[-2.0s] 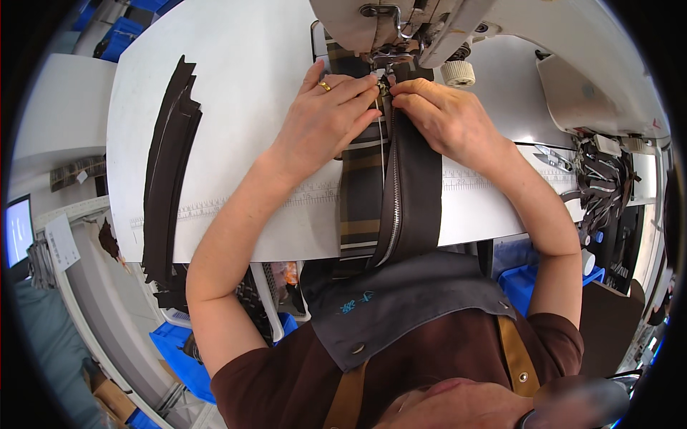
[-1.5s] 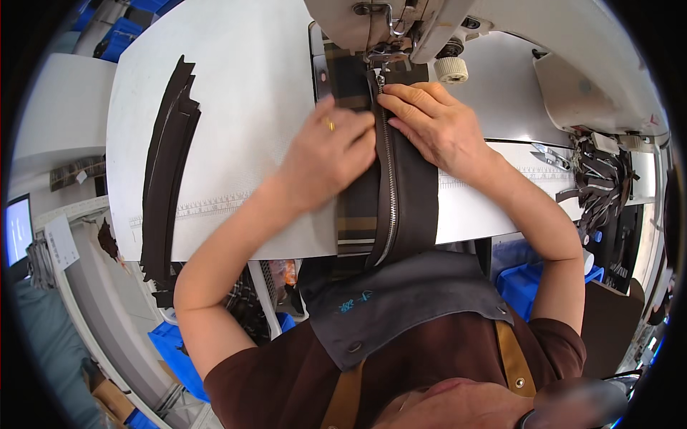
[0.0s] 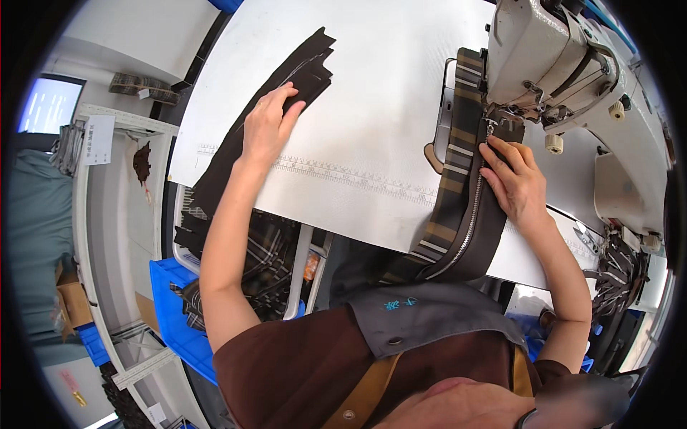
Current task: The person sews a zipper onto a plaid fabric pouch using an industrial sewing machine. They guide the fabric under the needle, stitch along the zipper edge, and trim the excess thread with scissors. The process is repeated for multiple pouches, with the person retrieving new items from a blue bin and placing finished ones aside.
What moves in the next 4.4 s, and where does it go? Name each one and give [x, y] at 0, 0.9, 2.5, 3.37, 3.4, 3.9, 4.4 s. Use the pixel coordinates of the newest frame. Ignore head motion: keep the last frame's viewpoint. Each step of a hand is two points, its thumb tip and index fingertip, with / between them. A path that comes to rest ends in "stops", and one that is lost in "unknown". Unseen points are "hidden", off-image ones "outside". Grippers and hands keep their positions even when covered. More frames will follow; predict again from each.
dark brown fabric strip: [247, 129] [240, 133] [370, 231] [408, 200] [408, 200] [409, 197] [416, 202]
left hand: [297, 97]/[291, 88] [284, 78]/[286, 77] [391, 202]/[410, 192] [453, 146]/[469, 138] [453, 146]/[469, 138] [453, 155]/[480, 138] [453, 151]/[479, 143]

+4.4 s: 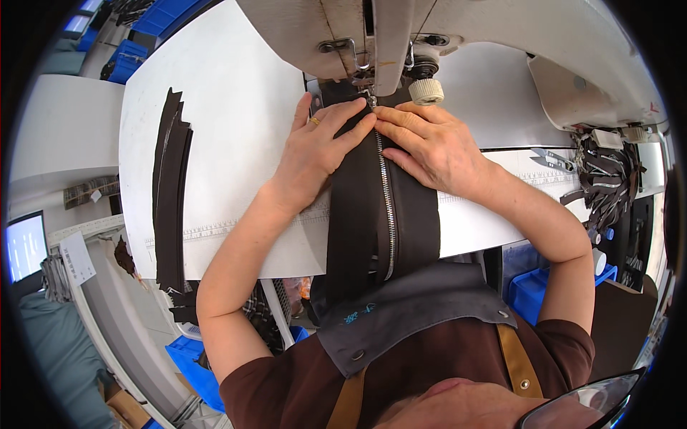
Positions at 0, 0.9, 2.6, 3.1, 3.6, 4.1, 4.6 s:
left hand: [348, 143]/[371, 119] [347, 151]/[373, 118] [340, 142]/[370, 108] [327, 139]/[366, 107] [347, 142]/[374, 107] stops
right hand: [390, 151]/[384, 122] [385, 157]/[386, 86] unknown

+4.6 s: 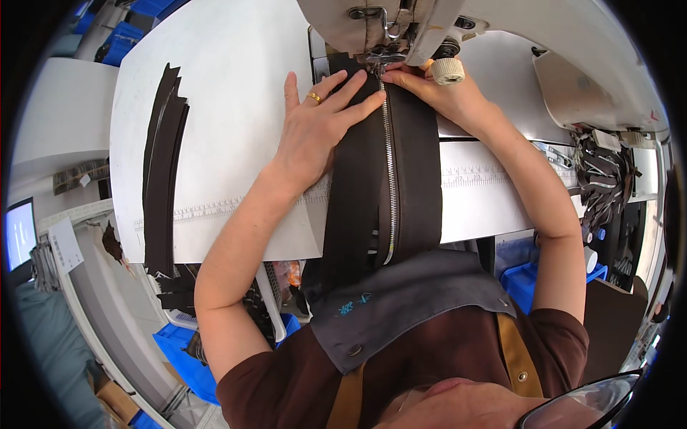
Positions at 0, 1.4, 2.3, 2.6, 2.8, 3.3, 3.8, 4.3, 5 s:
plaid fabric panel with zipper and dark lining: [393, 188] [395, 174] [394, 176] [397, 172] [394, 169] [397, 173] [395, 172] stops
dark brown fabric strip: [354, 182] [355, 175] [354, 175] [340, 161] [352, 168] [353, 172] [366, 170] stops
left hand: [348, 123]/[380, 94] [343, 113]/[377, 90] [350, 118]/[377, 92] [350, 210]/[368, 196] [347, 212]/[368, 200] [339, 218]/[379, 208] [365, 216]/[379, 199] [351, 170]/[374, 147] [366, 130]/[372, 99]
right hand: [386, 78]/[386, 69] [392, 73]/[394, 63] [426, 89]/[399, 69] [455, 158]/[443, 140] [423, 221]/[403, 201] [418, 225]/[399, 204] [413, 242]/[403, 221] [415, 243]/[394, 219] [414, 240]/[396, 217]

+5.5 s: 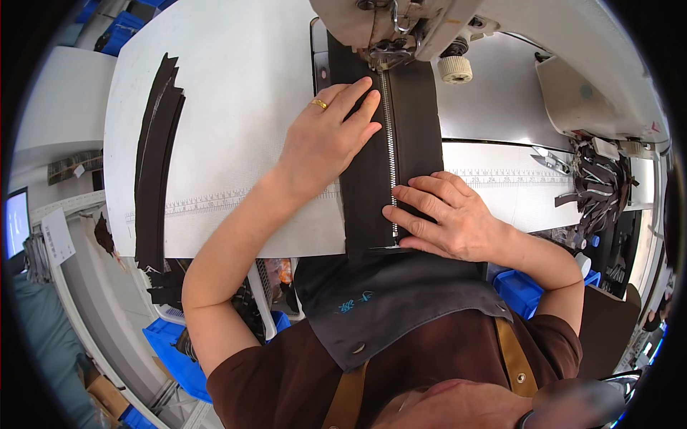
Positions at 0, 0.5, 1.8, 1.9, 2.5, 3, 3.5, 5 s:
plaid fabric panel with zipper and dark lining: [391, 139] [390, 110] [385, 112] [386, 111] [382, 114] [384, 115] [369, 103] [379, 110]
dark brown fabric strip: [364, 145] [359, 109] [347, 57] [347, 55] [346, 51] [347, 50] [347, 47] [346, 53]
left hand: [371, 129]/[375, 96] [376, 126]/[377, 92] [358, 96]/[371, 83] [359, 94]/[370, 82] [358, 85]/[365, 77] [364, 89]/[367, 80] [362, 78]/[366, 74] [352, 91]/[370, 85]
right hand: [407, 238]/[393, 208] [417, 192]/[392, 171] [429, 88]/[412, 78] [427, 66]/[415, 77] [388, 94]/[387, 87] [402, 111]/[410, 102] [381, 149]/[372, 126] [410, 107]/[390, 86]

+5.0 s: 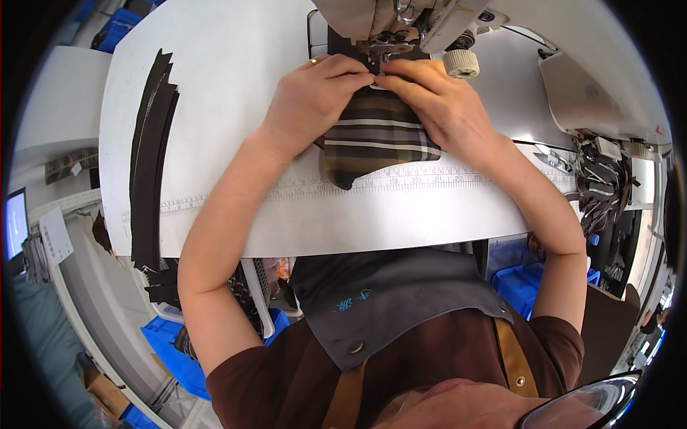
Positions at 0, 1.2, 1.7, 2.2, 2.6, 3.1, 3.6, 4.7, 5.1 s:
plaid fabric panel with zipper and dark lining: [378, 105] [376, 92] [373, 87] [313, 59] [299, 171] [299, 177] [292, 181] [183, 296] [177, 341]
dark brown fabric strip: [343, 46] [342, 40] [337, 56] [260, 58] [268, 181] [270, 191] [265, 198] hidden hidden
metal thread scissors: [554, 160] [554, 160] [554, 160] [554, 160] [559, 151] [371, 207] [437, 106] [393, 242] hidden
left hand: [350, 85]/[369, 79] [340, 70]/[363, 66] [337, 67]/[347, 53] [348, 84]/[356, 69] [322, 249]/[325, 248] [331, 253]/[335, 253] [254, 244]/[271, 213] [123, 236]/[120, 218] [123, 301]/[129, 269]
right hand: [410, 103]/[389, 81] [406, 86]/[384, 66] [411, 84]/[395, 66] [475, 141]/[469, 111] [554, 154]/[551, 141] [382, 207]/[384, 193] [439, 115]/[443, 102] [404, 248]/[386, 241] [541, 126]/[533, 107]

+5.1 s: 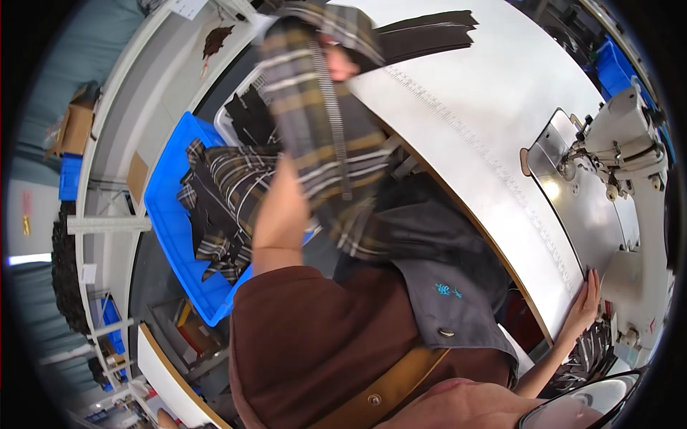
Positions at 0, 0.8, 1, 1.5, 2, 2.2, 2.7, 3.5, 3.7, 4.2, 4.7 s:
plaid fabric panel with zipper and dark lining: [327, 123] [224, 162] [224, 162] [224, 162] [224, 162] [224, 162] [224, 162] [224, 162] [224, 162] hidden hidden
plaid fabric panel with open slit: hidden [313, 135] [293, 143] [379, 114] [546, 187] [489, 212] [481, 202] [516, 221] [514, 217] [512, 222] [510, 202]
left hand: [293, 53]/[334, 53] [317, 150]/[312, 141] [295, 130]/[292, 132] [401, 34]/[408, 10] [585, 27]/[581, 18] [522, 112]/[517, 102] [535, 162]/[548, 153] [536, 176]/[546, 168] [537, 186]/[550, 170] [535, 188]/[553, 173] [532, 171]/[545, 159]
right hand: [588, 287]/[593, 272] [597, 274]/[600, 261] [597, 272]/[599, 260] [537, 242]/[565, 209] [556, 193]/[555, 173] [518, 239]/[542, 205] [522, 218]/[526, 202] [572, 187]/[575, 187] [581, 196]/[584, 199] [581, 200]/[584, 197] [577, 348]/[584, 341]

